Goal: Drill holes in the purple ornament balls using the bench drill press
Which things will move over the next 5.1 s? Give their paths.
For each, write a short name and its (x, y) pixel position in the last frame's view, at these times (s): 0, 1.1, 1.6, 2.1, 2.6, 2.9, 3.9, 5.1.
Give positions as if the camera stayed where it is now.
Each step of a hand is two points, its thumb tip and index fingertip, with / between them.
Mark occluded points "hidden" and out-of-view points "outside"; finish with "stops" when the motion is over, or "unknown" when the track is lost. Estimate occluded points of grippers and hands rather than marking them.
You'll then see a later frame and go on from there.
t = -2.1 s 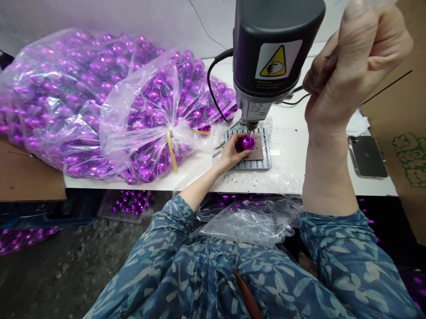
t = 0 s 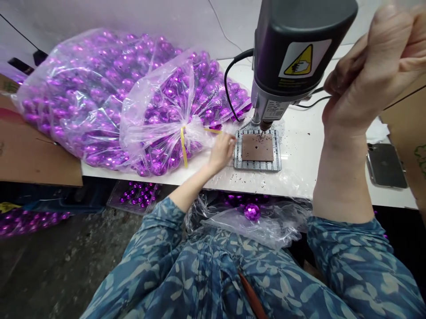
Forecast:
drill press feed lever: (322, 89) (322, 92) (322, 92) (323, 92) (315, 101) (313, 104) (320, 90) (321, 90)
purple ornament ball: hidden (221, 127) (251, 139) (258, 144) (259, 143) (260, 143) (248, 205) hidden
left hand: (237, 143)/(236, 144) (225, 128)/(220, 121) (251, 139)/(248, 130) (261, 150)/(259, 137) (263, 151)/(257, 138) (263, 151)/(256, 138) (257, 178)/(248, 170) (230, 136)/(234, 139)
right hand: (409, 4)/(370, 63) (415, 10)/(366, 67) (395, 11)/(369, 70) (393, 12)/(372, 67) (367, 73)/(345, 114) (343, 104)/(343, 128) (400, 11)/(372, 73) (395, 13)/(362, 73)

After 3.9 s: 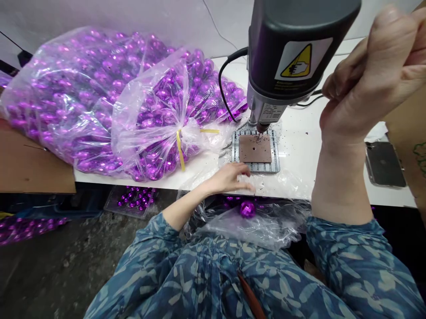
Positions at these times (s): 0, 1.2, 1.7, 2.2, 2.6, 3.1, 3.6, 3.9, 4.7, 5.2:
drill press feed lever: (319, 92) (320, 92) (325, 96) (331, 99) (328, 95) (324, 92) (325, 93) (325, 93) (315, 102) (310, 106)
purple ornament ball: hidden (276, 140) (268, 147) (261, 155) (254, 162) (248, 140) (263, 144) (263, 145) (259, 144) (258, 144)
left hand: (255, 181)/(246, 173) (226, 138)/(230, 140) unknown
right hand: (412, 4)/(374, 73) (405, 6)/(364, 72) outside/(365, 73) outside/(362, 75) outside/(363, 74) outside/(368, 73) outside/(367, 74) outside/(367, 74) (377, 79)/(349, 121) (334, 114)/(334, 136)

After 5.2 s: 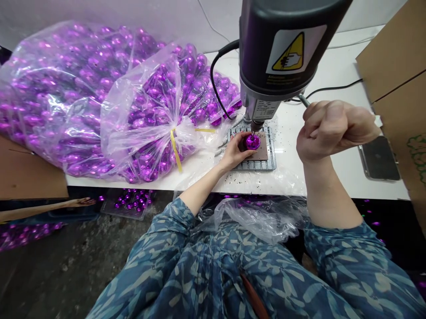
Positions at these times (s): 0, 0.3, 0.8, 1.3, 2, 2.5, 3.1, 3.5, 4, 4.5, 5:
drill press feed lever: (305, 101) (305, 101) (315, 85) (313, 86) (315, 82) (316, 83) (317, 84) (317, 84) (315, 86) (315, 86) (306, 96)
purple ornament ball: hidden hidden hidden hidden hidden (219, 137) (244, 138) (250, 140) (249, 139) (252, 142) (252, 142)
left hand: (259, 152)/(252, 135) (258, 151)/(252, 135) (255, 152)/(245, 137) (248, 206)/(245, 200) (219, 121)/(222, 115) (223, 134)/(223, 127) (247, 141)/(243, 129) (253, 148)/(248, 132) (253, 146)/(248, 132) (256, 151)/(250, 135) (257, 151)/(251, 135)
right hand: (329, 109)/(330, 131) (323, 117)/(321, 134) unknown

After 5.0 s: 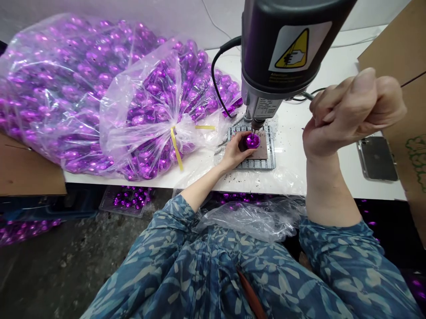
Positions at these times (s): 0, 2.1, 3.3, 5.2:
drill press feed lever: (308, 96) (318, 82) stops
purple ornament ball: hidden (233, 108) (233, 137) hidden
left hand: (256, 150)/(251, 134) (236, 114)/(236, 105) (227, 131)/(233, 133) (203, 122)/(208, 121)

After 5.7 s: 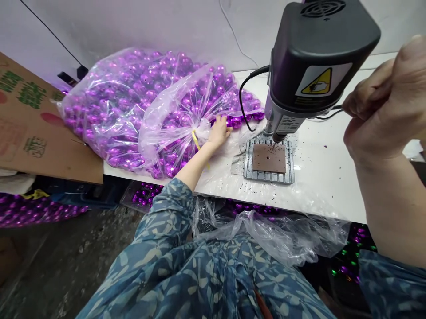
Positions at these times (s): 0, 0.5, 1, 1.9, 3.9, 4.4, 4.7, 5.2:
purple ornament ball: hidden (225, 149) (259, 146) (269, 154) (263, 213) hidden hidden hidden
left hand: (228, 132)/(230, 122) (227, 145)/(225, 142) (259, 145)/(256, 139) (271, 163)/(268, 147) (269, 225)/(270, 209) (240, 130)/(241, 126) (245, 123)/(241, 125) (241, 129)/(242, 122)

